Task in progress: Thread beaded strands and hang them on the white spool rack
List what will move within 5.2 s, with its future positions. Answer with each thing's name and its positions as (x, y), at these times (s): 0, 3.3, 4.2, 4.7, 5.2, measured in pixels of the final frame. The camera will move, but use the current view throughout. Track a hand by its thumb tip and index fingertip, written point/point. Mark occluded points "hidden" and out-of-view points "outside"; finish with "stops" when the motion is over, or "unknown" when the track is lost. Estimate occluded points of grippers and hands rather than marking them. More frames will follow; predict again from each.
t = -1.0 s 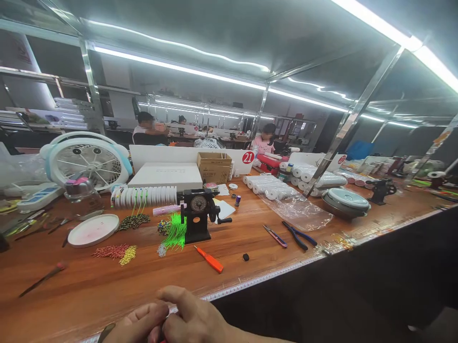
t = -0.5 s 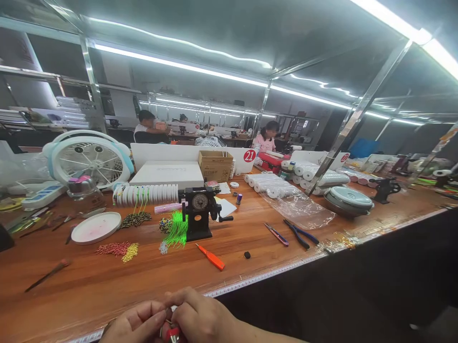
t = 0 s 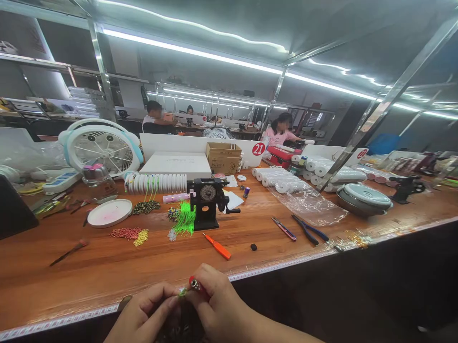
green beaded strand: (183, 293) (183, 300) (176, 308) (178, 294) (180, 295)
right hand: (193, 296)/(200, 302) (193, 301)/(200, 304) (185, 315)/(192, 316) (183, 298)/(182, 302) (181, 301)/(190, 291)

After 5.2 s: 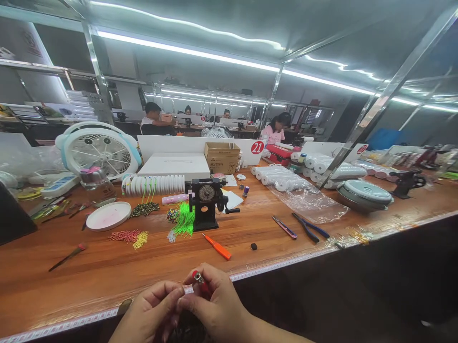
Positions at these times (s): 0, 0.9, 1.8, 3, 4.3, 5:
red lighter: (200, 283) (247, 228) (236, 224) stops
green beaded strand: (179, 298) (226, 222) (231, 216) stops
left hand: (185, 285)/(183, 307) (228, 220)/(223, 224) (235, 213)/(230, 215) (231, 214)/(227, 216) stops
right hand: (180, 304)/(189, 293) (242, 223)/(238, 232) (237, 215)/(235, 228) stops

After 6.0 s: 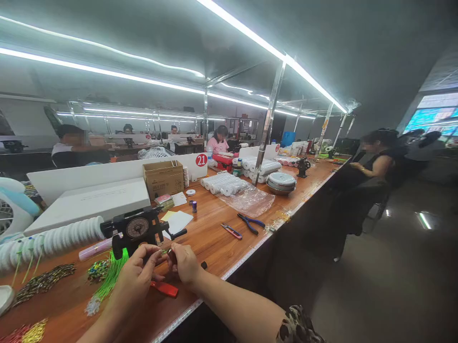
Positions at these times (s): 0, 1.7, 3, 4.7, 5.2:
red lighter: (172, 257) (202, 231) (208, 238) (218, 248) (218, 248)
green beaded strand: (164, 252) (194, 225) (165, 272) hidden hidden
left hand: (163, 250)/(161, 253) (197, 220)/(194, 223) (166, 265)/(161, 271) unknown
right hand: (175, 245)/(173, 262) (201, 218)/(199, 233) (211, 236)/(212, 242) (90, 305)/(87, 298) (85, 302)/(82, 300)

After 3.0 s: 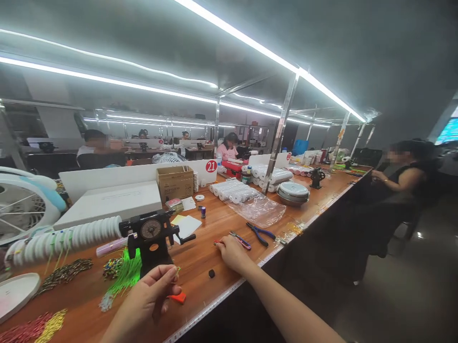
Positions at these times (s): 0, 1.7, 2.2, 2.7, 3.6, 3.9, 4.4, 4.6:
red lighter: (218, 243) (227, 254) (227, 254) (227, 254) (227, 254) hidden hidden hidden
green beaded strand: (177, 273) hidden hidden outside (48, 298) (58, 245) (61, 246) (63, 251)
right hand: (220, 242)/(221, 248) (106, 298)/(104, 292) (102, 295)/(99, 293) (86, 305)/(86, 305) (72, 279)/(69, 279) (82, 233)/(82, 230) (82, 239)/(81, 231) (79, 239)/(80, 232)

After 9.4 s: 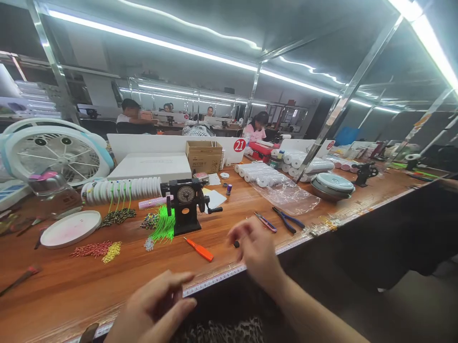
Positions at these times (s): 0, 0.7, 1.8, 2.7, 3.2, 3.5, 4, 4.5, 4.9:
thin dark tool with red tip: (17, 282) (17, 282) outside (184, 249) (176, 250) (173, 249) (172, 247) (169, 255) (165, 252)
right hand: (239, 229)/(233, 236) (189, 315)/(198, 313) (175, 341)/(185, 336) (192, 245)/(196, 254) (190, 259)/(192, 263) (187, 264)/(189, 269) (185, 255)/(190, 260) (177, 265)/(184, 256) (184, 278)/(191, 281)

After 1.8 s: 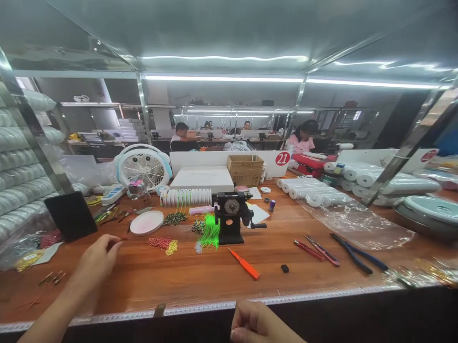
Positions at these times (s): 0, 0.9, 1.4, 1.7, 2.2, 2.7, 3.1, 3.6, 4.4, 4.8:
thin dark tool with red tip: (119, 242) (237, 251) (230, 250) (228, 249) (227, 247) (224, 253) (219, 250) (229, 254) (228, 249) (228, 248)
left hand: (130, 243)/(126, 244) (252, 255)/(249, 261) (249, 256)/(235, 249) (246, 251)/(235, 256) (245, 249)/(235, 250) (242, 254)/(234, 260) (234, 248)/(227, 255) (243, 257)/(237, 261) (241, 251)/(234, 254) (242, 251)/(232, 258)
right hand: (230, 333)/(237, 334) (246, 249)/(248, 258) (246, 260)/(245, 266) (244, 264)/(243, 270) (240, 256)/(243, 263) (231, 264)/(235, 258) (239, 277)/(244, 282) (240, 252)/(244, 261) (258, 269)/(254, 272) (257, 269)/(254, 271)

